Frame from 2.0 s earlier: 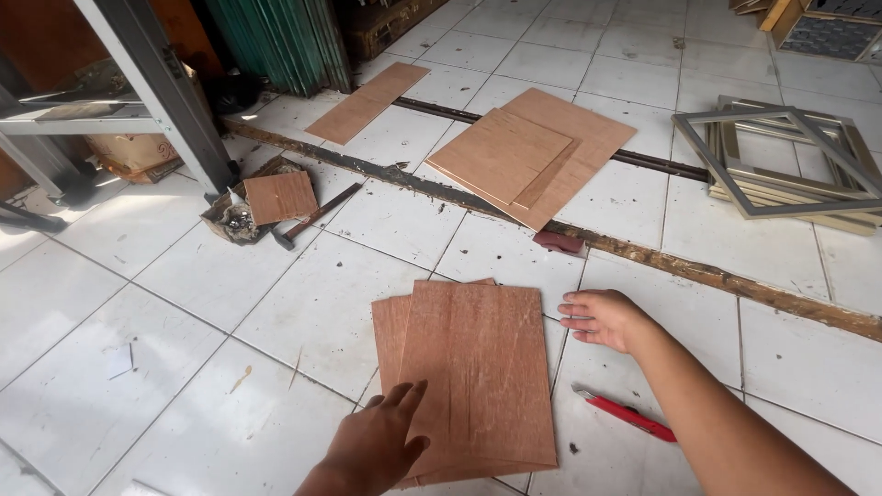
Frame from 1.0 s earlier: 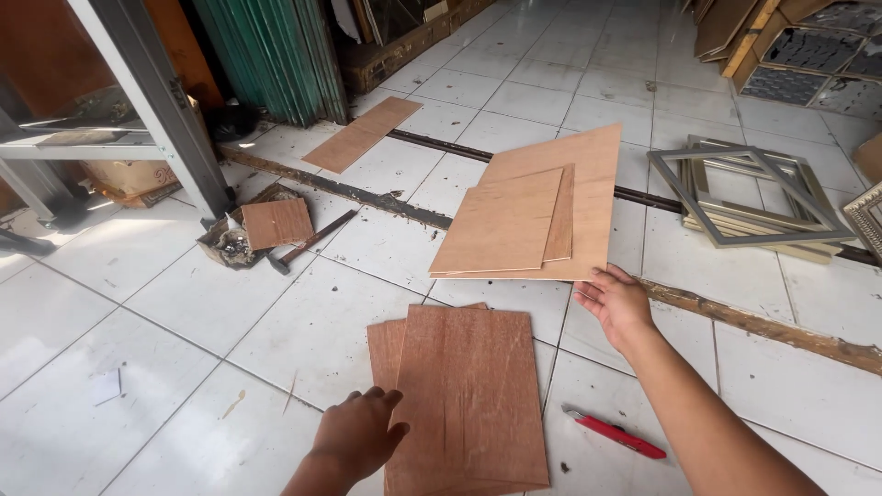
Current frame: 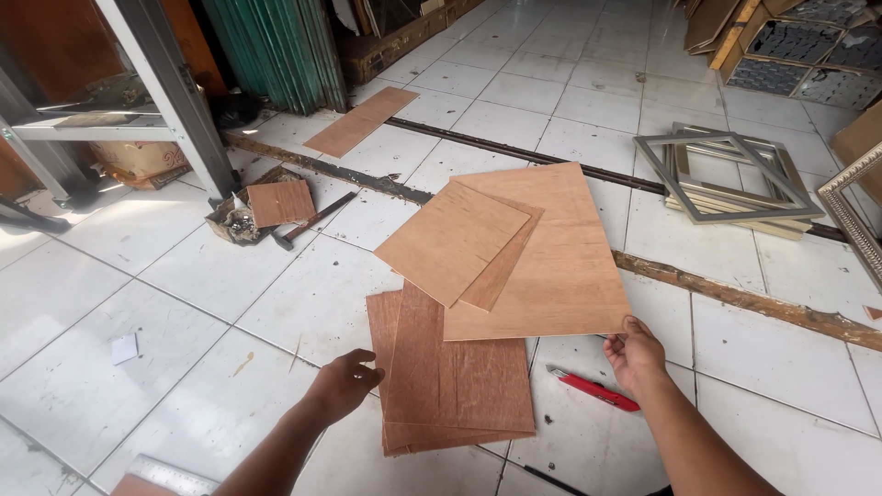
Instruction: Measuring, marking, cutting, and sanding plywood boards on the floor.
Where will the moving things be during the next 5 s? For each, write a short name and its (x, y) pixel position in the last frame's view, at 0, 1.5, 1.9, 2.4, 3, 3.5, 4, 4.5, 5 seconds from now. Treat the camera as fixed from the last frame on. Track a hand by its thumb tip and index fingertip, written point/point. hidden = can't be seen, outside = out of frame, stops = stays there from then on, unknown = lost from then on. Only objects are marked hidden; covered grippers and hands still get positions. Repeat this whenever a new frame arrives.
large plywood sheet: (540, 252) (549, 218) (538, 225) stops
small light plywood boards: (456, 242) (423, 350) (409, 374) (425, 351) (455, 336) (425, 326) (136, 349) (117, 386) (142, 369)
small reddish plywood boards: (452, 375) (452, 375) (452, 375) (433, 445) (453, 269) hidden hidden hidden hidden
left hand: (376, 371)/(371, 359) (417, 408)/(410, 423) (360, 381)/(312, 373) (374, 391)/(360, 373) (426, 354)/(393, 324) (383, 323)/(360, 325) (63, 367)/(75, 407) (65, 391)/(15, 461) (207, 293)/(171, 282)
right hand: (634, 319)/(625, 316) (583, 305)/(570, 308) (507, 343)/(530, 348) (483, 371)/(489, 352) (502, 357)/(509, 320) (506, 347)/(498, 321) (488, 372)/(480, 368) (519, 339)/(519, 341) (561, 305)/(561, 305)

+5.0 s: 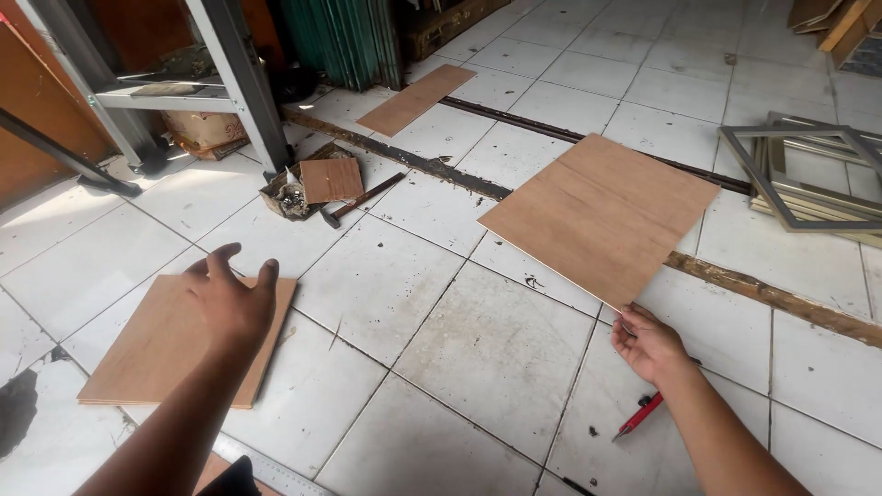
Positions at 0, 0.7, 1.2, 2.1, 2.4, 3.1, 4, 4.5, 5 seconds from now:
large plywood sheet: (601, 216) (447, 282) (431, 312) (428, 324) stops
maroon sandpaper piece: hidden (593, 237) (593, 237) (573, 287) (558, 346) (530, 376) (533, 400) (540, 396) (538, 393)
left hand: (271, 268)/(239, 254) (443, 418)/(450, 340) (480, 413)/(473, 362) (485, 396)/(468, 353) (483, 405)/(467, 351) (479, 409)/(468, 353) (476, 413)/(465, 355) (483, 415)/(473, 356) (477, 413)/(470, 360)
right hand: (626, 306)/(626, 306) (552, 380)/(543, 367) (589, 329)/(589, 331) (574, 286)/(584, 280) (563, 363)/(558, 340) (513, 407)/(519, 366) (511, 432)/(522, 396) (519, 433)/(528, 395) (520, 424)/(526, 392)

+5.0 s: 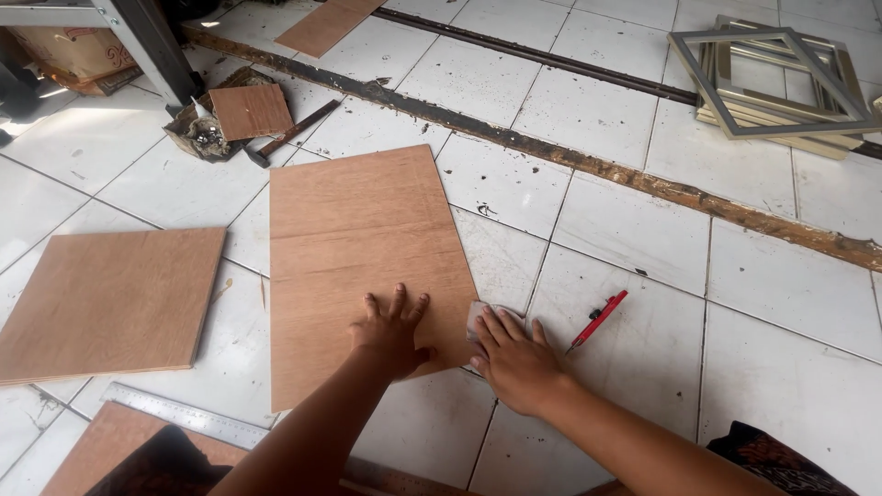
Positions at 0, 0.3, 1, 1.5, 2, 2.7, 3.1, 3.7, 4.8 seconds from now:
maroon sandpaper piece: (491, 321) (488, 316) (488, 334) (460, 195) (484, 296) (456, 169) (485, 292) (450, 158) (461, 220)
left hand: (429, 347)/(421, 294) (429, 345)/(418, 277) (428, 352)/(414, 286) (431, 337)/(424, 261) (436, 349)/(425, 265) (432, 332)/(428, 254) (437, 341)/(430, 264) (434, 329)/(428, 252) (444, 333)/(425, 269)
right hand: (473, 354)/(479, 321) (471, 348)/(479, 316) (475, 367)/(481, 329) (445, 217)/(454, 198) (470, 331)/(475, 296) (443, 187)/(446, 178) (468, 322)/(473, 295) (438, 176)/(449, 161) (447, 242)/(452, 220)

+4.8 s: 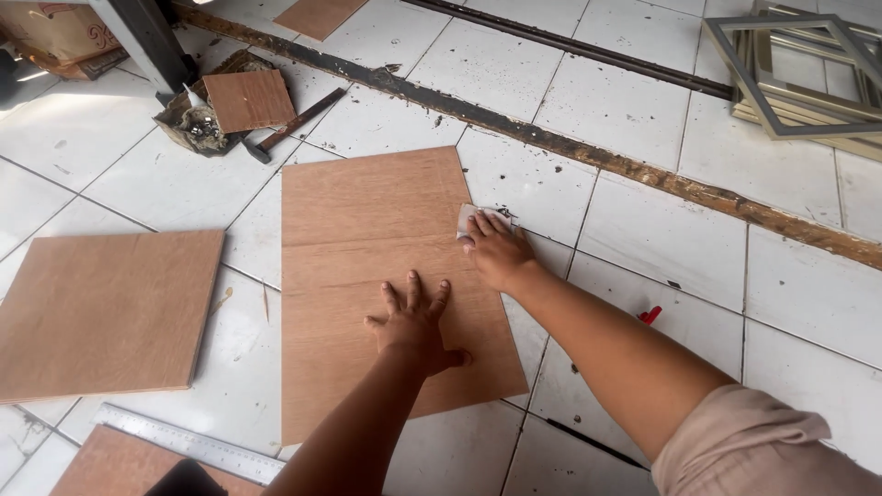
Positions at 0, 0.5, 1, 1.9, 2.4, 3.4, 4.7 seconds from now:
maroon sandpaper piece: (481, 223) (521, 360) (528, 391) (580, 328) (546, 339) (523, 379) (486, 276)
left hand: (465, 357)/(443, 281) (469, 358)/(441, 280) (468, 362)/(442, 283) (548, 305)/(532, 280) (531, 338)/(540, 326) (465, 337)/(429, 273) (462, 345)/(432, 276)
right hand: (464, 247)/(468, 221) (509, 397)/(508, 356) (511, 417)/(514, 374) (572, 319)/(580, 310) (546, 346)/(552, 312) (512, 407)/(509, 361) (481, 299)/(477, 272)

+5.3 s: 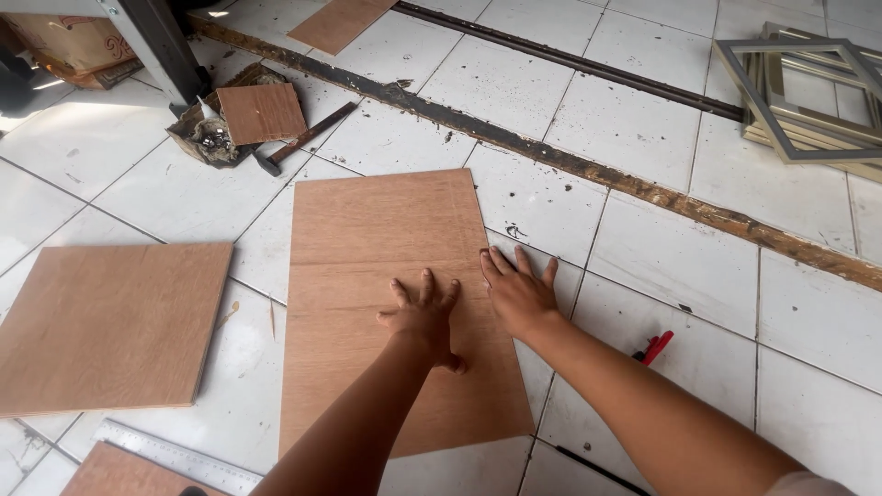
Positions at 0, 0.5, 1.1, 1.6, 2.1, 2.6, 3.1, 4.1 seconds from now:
maroon sandpaper piece: (492, 260) (501, 280) (491, 239) (484, 214) (515, 329) (475, 179) (517, 337) (493, 234)
left hand: (461, 371)/(454, 284) (466, 379)/(458, 289) (469, 390)/(457, 297) (466, 380)/(459, 292) (469, 388)/(459, 295) (468, 370)/(459, 287) (472, 386)/(460, 294) (474, 369)/(459, 280)
right hand: (488, 283)/(484, 258) (497, 310)/(492, 280) (489, 268)/(484, 241) (484, 231)/(479, 211) (510, 353)/(503, 319) (474, 194)/(471, 176) (515, 367)/(507, 331) (491, 259)/(486, 235)

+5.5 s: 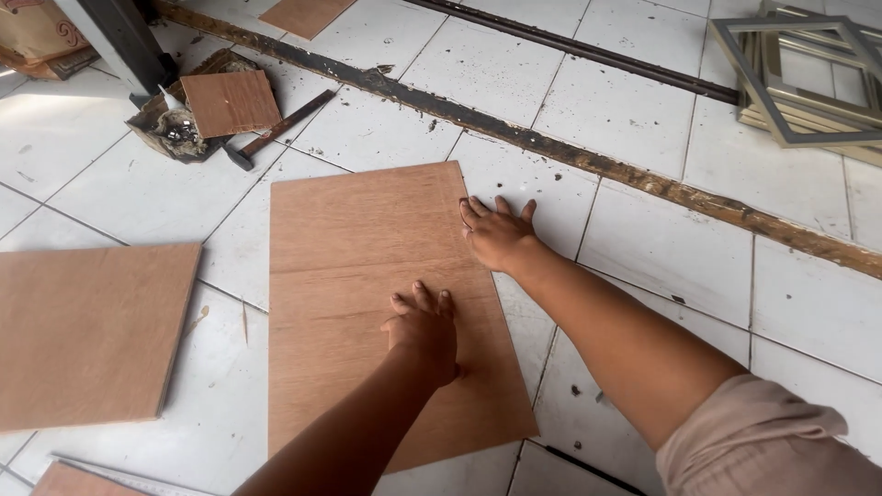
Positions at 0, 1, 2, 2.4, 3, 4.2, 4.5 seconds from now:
maroon sandpaper piece: (470, 208) (519, 364) (549, 435) (540, 425) (525, 374) (519, 363) (521, 371)
left hand: (463, 371)/(442, 290) (484, 411)/(457, 326) (483, 404)/(457, 321) (483, 406)/(453, 324) (481, 406)/(455, 323) (479, 416)/(452, 323) (469, 417)/(450, 306)
right hand: (470, 224)/(466, 203) (519, 398)/(509, 359) (557, 481)/(539, 426) (540, 455)/(529, 411) (523, 415)/(514, 373) (516, 400)/(508, 361) (521, 416)/(516, 369)

